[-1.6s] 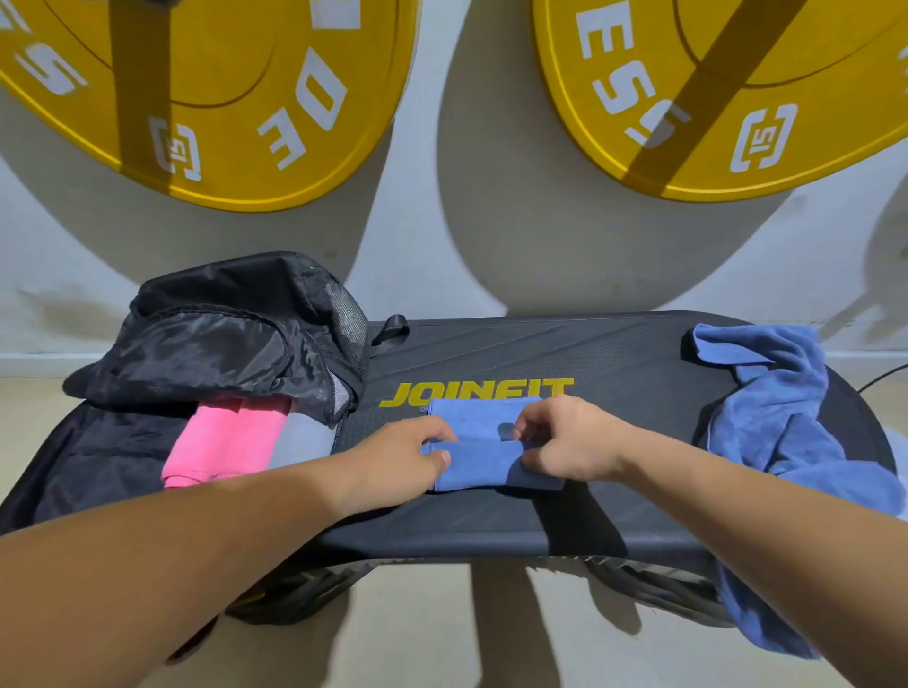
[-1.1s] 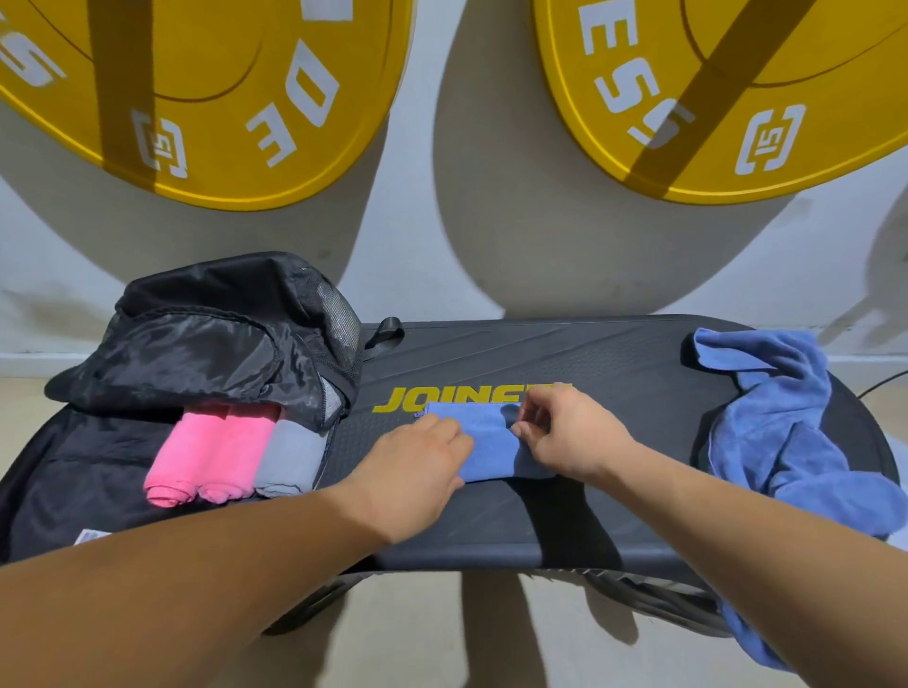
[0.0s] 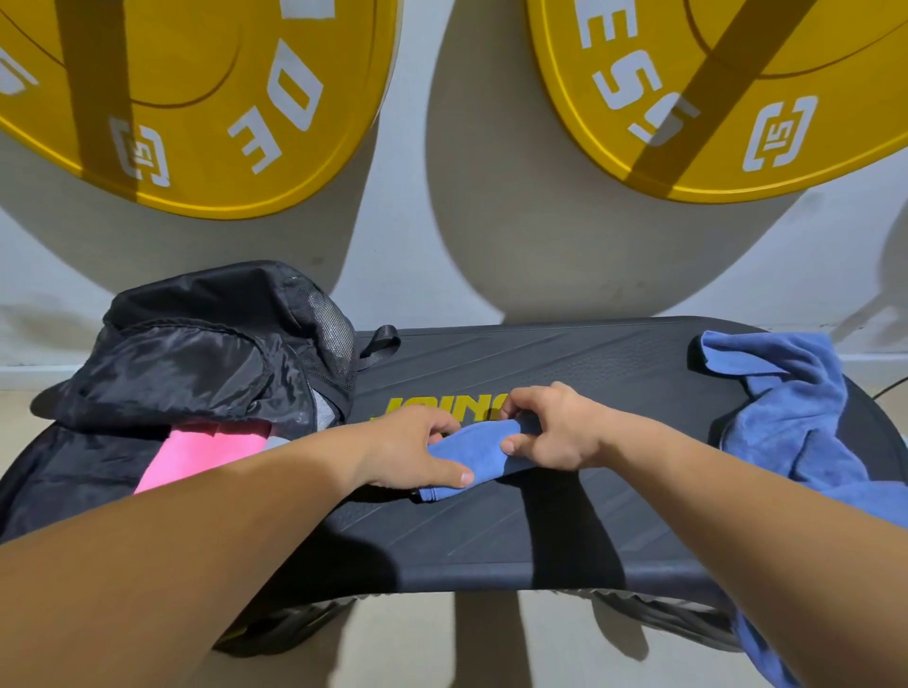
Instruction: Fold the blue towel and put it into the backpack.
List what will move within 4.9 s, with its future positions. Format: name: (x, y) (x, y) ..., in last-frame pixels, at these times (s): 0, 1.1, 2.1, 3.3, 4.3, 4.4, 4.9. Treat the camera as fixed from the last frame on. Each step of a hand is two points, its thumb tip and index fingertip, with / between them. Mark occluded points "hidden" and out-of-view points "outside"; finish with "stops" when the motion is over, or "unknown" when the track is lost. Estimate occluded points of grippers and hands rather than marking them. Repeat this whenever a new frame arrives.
blue towel: (475, 452) (331, 459) (78, 504) (112, 477) stops
blue towel: (792, 433) (792, 433) (792, 433) (792, 433) (759, 540) (698, 565) hidden
black and gray backpack: (184, 397) (184, 397) (223, 452) (199, 401) stops
left hand: (473, 479)/(463, 447) (329, 478)/(326, 443) (44, 519)/(45, 529) (432, 385)/(449, 396) (559, 462)/(574, 428) (549, 452)/(558, 378) (406, 435)/(389, 420)
right hand: (503, 442)/(504, 424) (371, 375)/(407, 386) (208, 418)/(225, 406) (443, 381)/(467, 376) (605, 392)/(619, 417) (562, 381)/(577, 413) (498, 443)/(437, 391)

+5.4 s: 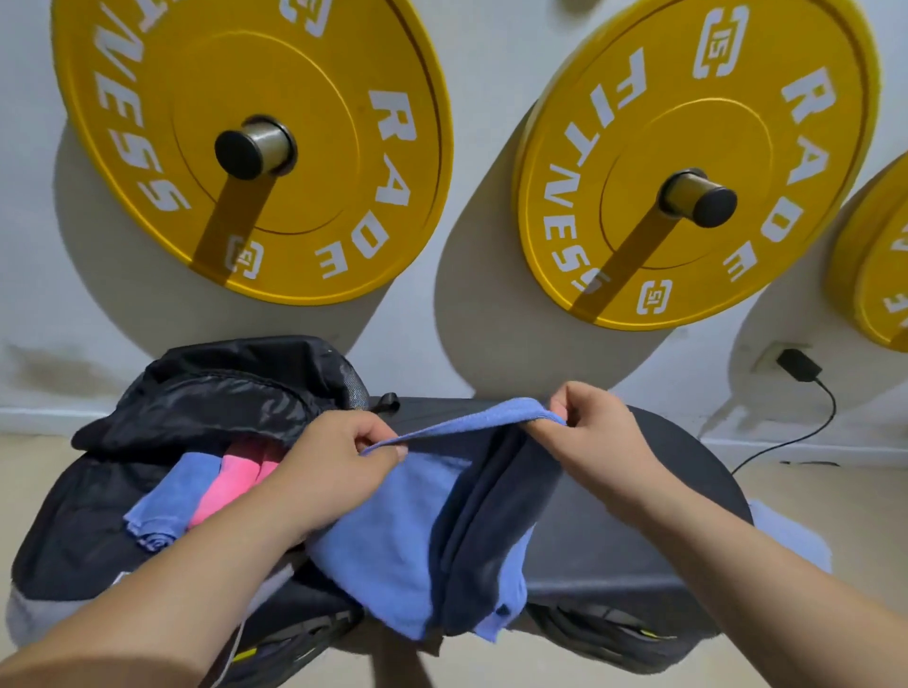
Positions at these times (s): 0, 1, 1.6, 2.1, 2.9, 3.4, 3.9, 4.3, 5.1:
blue towel: (437, 522) (537, 535) (484, 493) (484, 532) (488, 512) (493, 523) (475, 491) (467, 501) (472, 492)
left hand: (399, 447)/(393, 462) (487, 455)/(494, 427) (356, 399)/(359, 400) (481, 456)/(492, 459) (467, 421)/(499, 423) (500, 455)/(501, 440) (446, 371)/(463, 371) (448, 382)/(463, 382) (366, 384)/(380, 386)
right hand: (535, 420)/(565, 428) (495, 437)/(508, 473) (523, 463)/(560, 480) (488, 456)/(501, 438) (486, 425)/(496, 438) (482, 426)/(501, 453) (479, 445)/(480, 455) (454, 442)/(470, 456) (582, 471)/(567, 466)

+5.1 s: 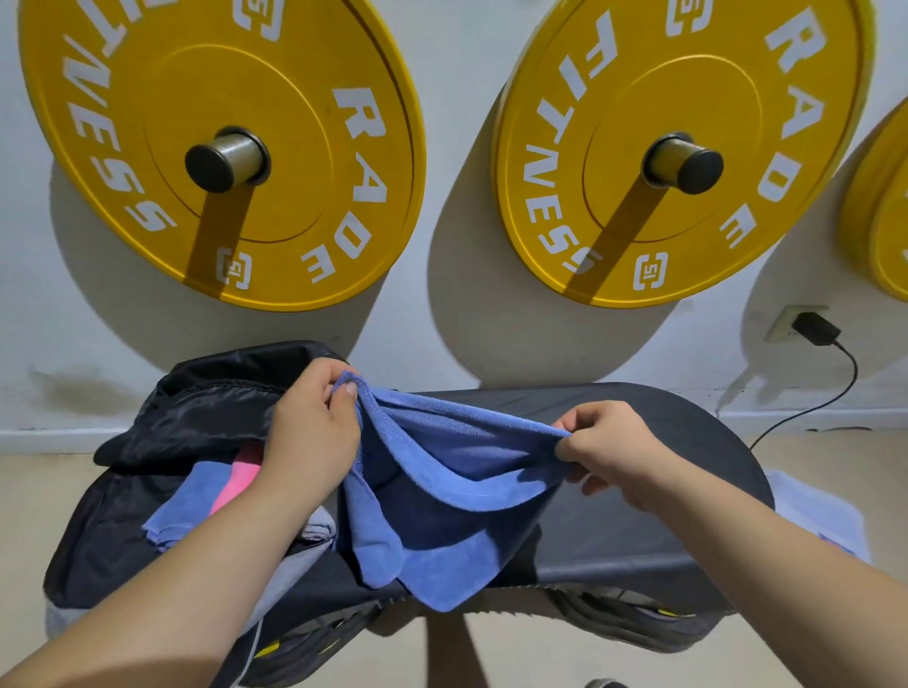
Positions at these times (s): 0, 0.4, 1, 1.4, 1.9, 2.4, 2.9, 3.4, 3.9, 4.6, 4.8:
blue towel: (445, 489) (450, 490) (466, 484) (469, 472) (474, 433) (457, 463) (494, 356) (488, 530) (487, 513) stops
left hand: (346, 385)/(360, 386) (335, 396)/(348, 401) (334, 401)/(350, 405) (331, 391)/(346, 392) (335, 365)/(351, 360) (330, 359)/(343, 372) (342, 353)/(358, 349) (368, 542)/(369, 553) (375, 468)/(377, 479) (406, 491)/(409, 464) (402, 499)/(402, 497)
right hand: (577, 457)/(561, 453) (586, 445)/(568, 438) (571, 424)/(559, 425) (618, 409)/(607, 398) (649, 380)/(635, 366) (613, 370)/(615, 388) (629, 328)/(619, 332) (629, 557)/(616, 566) (596, 469)/(597, 474) (544, 465)/(553, 460) (539, 471)/(552, 463)

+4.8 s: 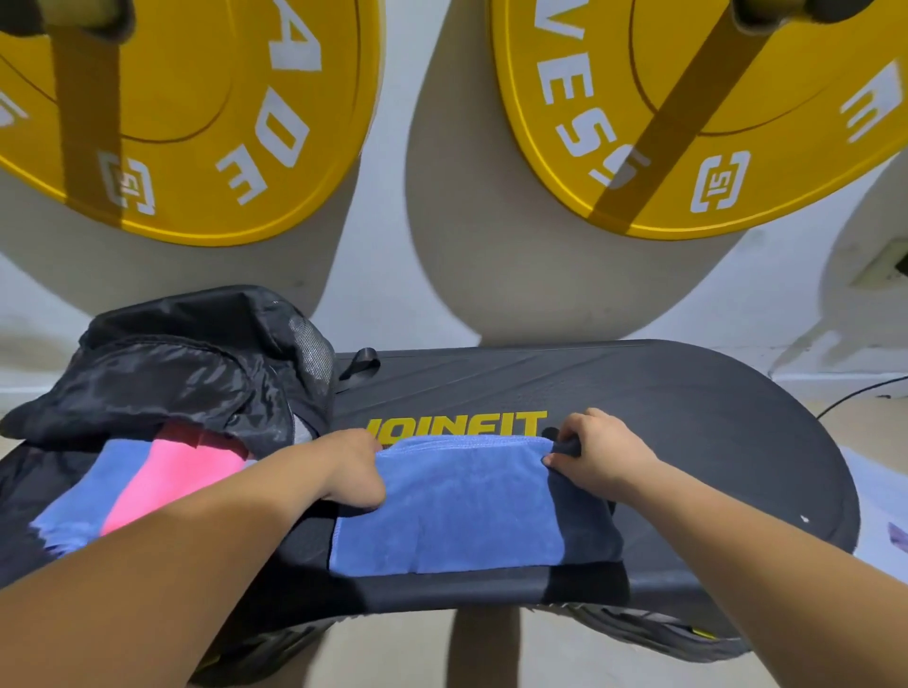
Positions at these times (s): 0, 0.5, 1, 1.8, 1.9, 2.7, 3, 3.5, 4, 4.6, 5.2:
blue towel: (472, 505) (475, 471) (486, 451) (459, 467) (458, 467) (451, 459) (455, 450) (452, 453) (450, 442) (451, 439) (445, 464)
left hand: (365, 492)/(369, 487) (389, 369)/(405, 340) (455, 478)/(446, 451) (414, 586)/(407, 568) (410, 580)/(402, 569) (390, 525)/(392, 523) (387, 537)/(408, 541) (385, 542)/(407, 544) (389, 489)/(391, 486) (384, 517)/(407, 515) (397, 506)/(390, 507)
right hand: (544, 456)/(561, 446) (570, 502)/(568, 488) (556, 497)/(572, 499) (458, 573)/(487, 558) (458, 592)/(479, 567) (479, 529)/(485, 544) (488, 532)/(484, 521) (502, 549)/(507, 552) (485, 492)/(494, 499) (513, 533)/(500, 523) (485, 485)/(493, 488)

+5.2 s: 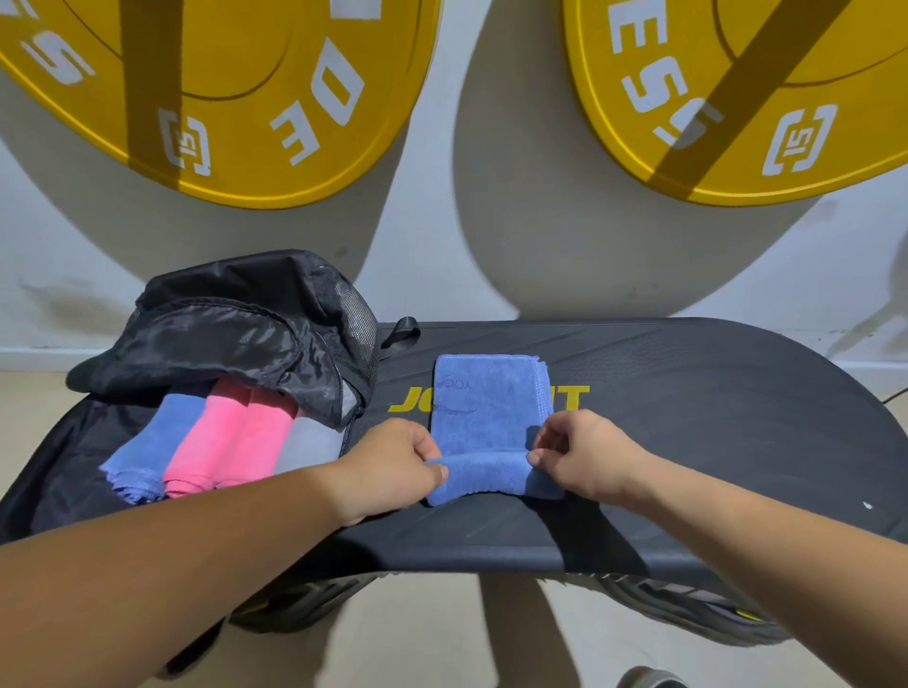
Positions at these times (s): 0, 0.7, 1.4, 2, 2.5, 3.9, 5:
blue towel: (491, 428) (489, 418) (484, 430) (481, 435) (483, 427) (472, 475) (97, 452)
black and gray backpack: (206, 390) (206, 390) (206, 390) (206, 390) (206, 390) (206, 390) (210, 432)
left hand: (442, 467)/(435, 468) (444, 465)/(458, 457) (449, 477)/(460, 452) (443, 440)/(434, 428) (462, 443)/(465, 431) (452, 476)/(444, 450) (63, 460)/(51, 474)
right hand: (531, 451)/(539, 455) (530, 493)/(541, 468) (518, 433)/(524, 420) (513, 426)/(530, 428) (500, 450)/(525, 423) (493, 483)/(493, 439) (250, 380)/(273, 365)

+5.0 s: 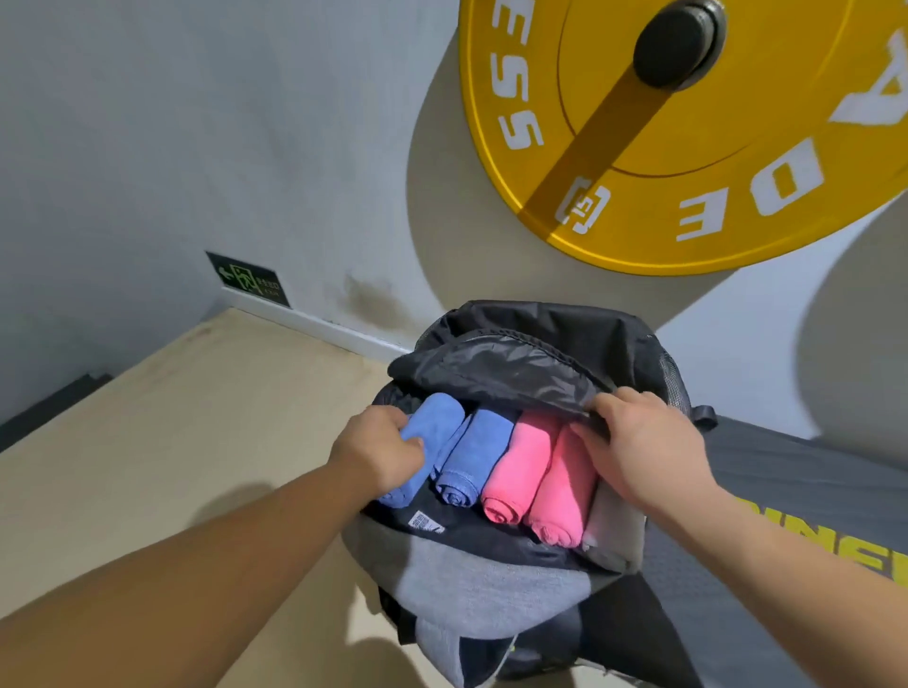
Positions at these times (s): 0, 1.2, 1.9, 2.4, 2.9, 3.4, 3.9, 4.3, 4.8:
blue towel: (474, 457) (474, 457) (474, 457) (474, 457) (474, 457) (481, 446) (489, 434) (488, 410) (484, 413)
blue towel: (426, 443) (417, 425) (417, 425) (417, 425) (417, 425) (417, 425) (417, 425) (417, 425) (432, 418)
rolled pink towel: (519, 470) (519, 470) (519, 470) (527, 460) (534, 450) (535, 416) (527, 417) stops
rolled pink towel: (566, 488) (566, 488) (573, 465) (574, 434) (562, 425) (562, 425) (562, 425) (562, 425) hidden
rolled gray towel: (614, 528) (612, 468) (605, 438) (605, 438) (605, 438) (605, 438) hidden hidden hidden
black and gray backpack: (518, 461) (538, 447) (537, 458) (534, 458) (541, 461) (524, 455) (528, 461) (520, 450) (527, 456)
left hand: (409, 442)/(397, 449) (637, 508)/(631, 460) (588, 534)/(589, 470) (570, 443)/(573, 428) (551, 506)/(530, 456) (526, 419)/(521, 409) (500, 474)/(477, 434) (469, 423)/(470, 400) (431, 461)/(426, 418)
right hand: (576, 430)/(595, 420) (668, 390)/(683, 419) (639, 423)/(657, 405) (642, 387)/(673, 414) (621, 418)/(616, 376) (610, 384)/(609, 384) (574, 412)/(582, 390) (577, 385)/(578, 386) (548, 403)/(559, 389)

